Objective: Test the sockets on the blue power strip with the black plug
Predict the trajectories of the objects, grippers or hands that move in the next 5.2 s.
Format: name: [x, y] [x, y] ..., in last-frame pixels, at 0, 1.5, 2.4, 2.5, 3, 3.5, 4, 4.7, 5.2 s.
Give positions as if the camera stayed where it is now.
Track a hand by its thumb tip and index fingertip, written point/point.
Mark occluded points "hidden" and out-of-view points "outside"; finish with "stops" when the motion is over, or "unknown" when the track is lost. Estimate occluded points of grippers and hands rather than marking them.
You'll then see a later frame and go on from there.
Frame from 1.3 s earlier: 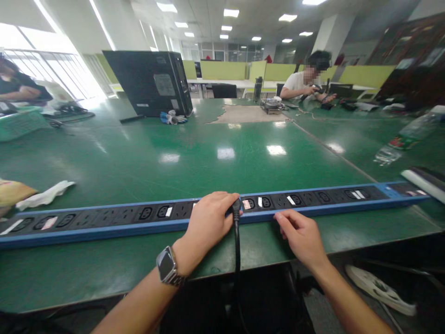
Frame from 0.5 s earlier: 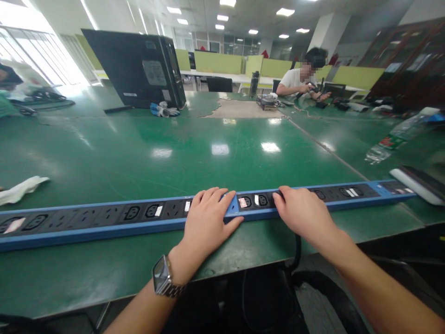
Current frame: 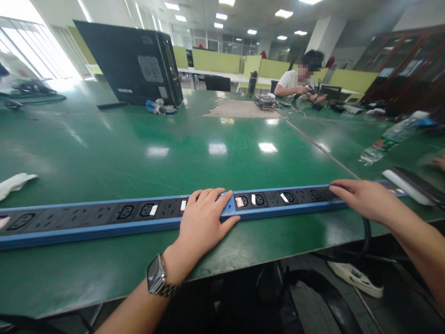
black power plug with cord: [339, 190] [155, 209] [222, 203] [221, 201] [223, 200] [219, 200] [269, 212] [337, 180] [307, 192]
left hand: [236, 216]/[231, 195] [170, 205]/[164, 202] [230, 205]/[224, 194] [231, 204]/[226, 193] [232, 202]/[226, 191] [230, 202]/[224, 194] [261, 216]/[270, 188] [236, 217]/[232, 188] [276, 230]/[268, 188]
right hand: [329, 187]/[328, 187] [275, 221]/[274, 228] [274, 221]/[272, 228] [274, 221]/[273, 229] [273, 220]/[271, 228] [273, 221]/[271, 229] [272, 219]/[270, 200] [333, 183]/[332, 174] [306, 192]/[304, 184]

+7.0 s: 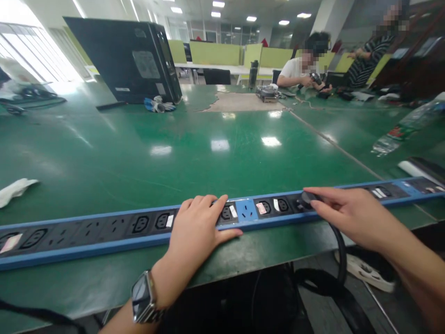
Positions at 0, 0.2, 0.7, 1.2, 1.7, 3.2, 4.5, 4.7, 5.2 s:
black power plug with cord: [308, 199] [306, 195] [296, 203] [372, 193] [357, 192] [146, 204] [290, 194] [291, 195] [286, 196]
left hand: [238, 234]/[226, 200] [233, 231]/[222, 199] [228, 229]/[217, 198] [227, 228]/[217, 197] [226, 227]/[216, 197] [165, 211]/[163, 188] [236, 224]/[226, 182] [228, 223]/[221, 196] [228, 222]/[220, 195]
right hand: [311, 202]/[301, 193] [307, 198]/[299, 191] [314, 196]/[303, 193] [363, 195]/[358, 186] [354, 192]/[344, 189] [282, 215]/[279, 217] [285, 196]/[279, 186] [290, 192]/[285, 192] [281, 196]/[286, 201]

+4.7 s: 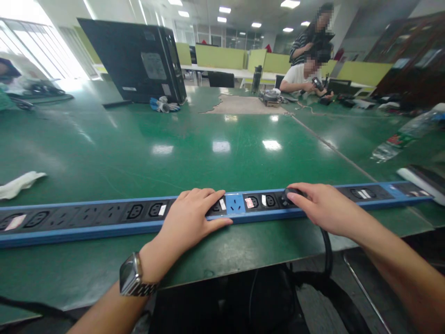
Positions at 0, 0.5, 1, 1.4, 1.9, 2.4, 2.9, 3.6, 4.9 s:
black power plug with cord: [293, 195] [288, 196] [355, 192] [272, 212] [168, 211] [231, 205] [232, 202] [288, 196] [343, 184]
left hand: [230, 220]/[223, 194] [229, 220]/[223, 192] [229, 220]/[223, 193] [263, 233]/[261, 193] [183, 213]/[177, 201] [245, 206]/[236, 192] [238, 208]/[236, 196] [241, 222]/[237, 190] [238, 213]/[232, 187]
right hand: [292, 192]/[286, 192] [282, 196]/[287, 202] [351, 188]/[346, 190] [292, 224]/[281, 205] [284, 222]/[282, 213] [280, 220]/[276, 209] [281, 220]/[276, 209] [288, 192]/[289, 197] [346, 184]/[342, 183]

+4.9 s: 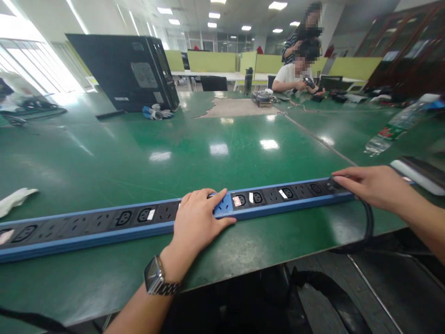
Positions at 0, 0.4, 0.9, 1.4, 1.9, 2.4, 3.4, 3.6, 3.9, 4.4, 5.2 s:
black power plug with cord: [335, 183] [341, 168] [144, 209] [154, 210] [150, 209] [153, 206] [147, 195] [147, 197] [158, 204] stops
left hand: [231, 218]/[225, 192] [232, 217]/[225, 191] [151, 208]/[149, 191] [164, 217]/[169, 201] [161, 215]/[165, 198] [164, 210]/[168, 193] [160, 200]/[162, 184] [160, 200]/[162, 184] [169, 206]/[169, 192] [169, 206]/[169, 192] [166, 209]/[166, 193]
right hand: [337, 183]/[335, 182] [339, 168]/[336, 166] [270, 210]/[268, 209] [272, 211]/[271, 215] stops

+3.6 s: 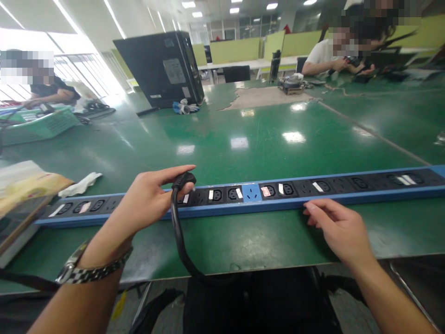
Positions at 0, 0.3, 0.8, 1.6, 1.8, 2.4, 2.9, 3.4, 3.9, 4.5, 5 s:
black power plug with cord: [184, 181] [193, 188] [193, 190] [192, 190] [194, 191] [195, 193] [249, 187] [247, 191] [312, 189] [311, 183] [308, 184]
left hand: [197, 185]/[196, 170] [203, 191]/[201, 179] [203, 191]/[201, 178] [200, 194]/[199, 179] [203, 195]/[201, 179] [204, 201]/[204, 187] [247, 193]/[251, 178] [252, 196]/[254, 185] [307, 206]/[314, 156] [258, 196]/[250, 182] [258, 197]/[250, 183]
right hand: [308, 205]/[305, 209] [308, 205]/[305, 209] [308, 204]/[304, 209] [307, 204]/[304, 209] [307, 204]/[304, 210] [307, 205]/[304, 210] [307, 203]/[303, 209] [306, 204]/[302, 211] [312, 192]/[306, 177] [306, 180]/[300, 177] [300, 185]/[293, 187]

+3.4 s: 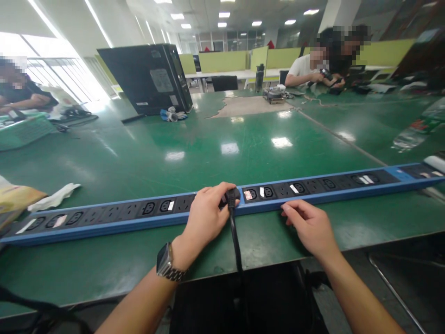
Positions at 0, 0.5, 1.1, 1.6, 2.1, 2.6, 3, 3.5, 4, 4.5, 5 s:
black power plug with cord: [232, 196] [286, 191] [289, 185] [287, 186] [355, 178] [366, 147] [156, 199] [180, 203] [234, 193] [296, 192] [365, 150]
left hand: [237, 200]/[238, 190] [282, 207]/[283, 163] [242, 200]/[235, 187] [242, 200]/[235, 187] [242, 199]/[235, 187] [253, 201]/[247, 177] [167, 193]/[155, 175] [188, 208]/[184, 194] [238, 199]/[236, 189] [258, 218]/[251, 177] [237, 209]/[233, 188]
right hand: [285, 205]/[283, 212] [285, 193]/[282, 180] [284, 183]/[281, 181] [280, 188]/[275, 190] [357, 177]/[357, 173] [355, 146]/[347, 146] [288, 217]/[287, 216] [283, 223]/[283, 226] [282, 222]/[282, 227] [291, 195]/[287, 188] [352, 151]/[349, 145]

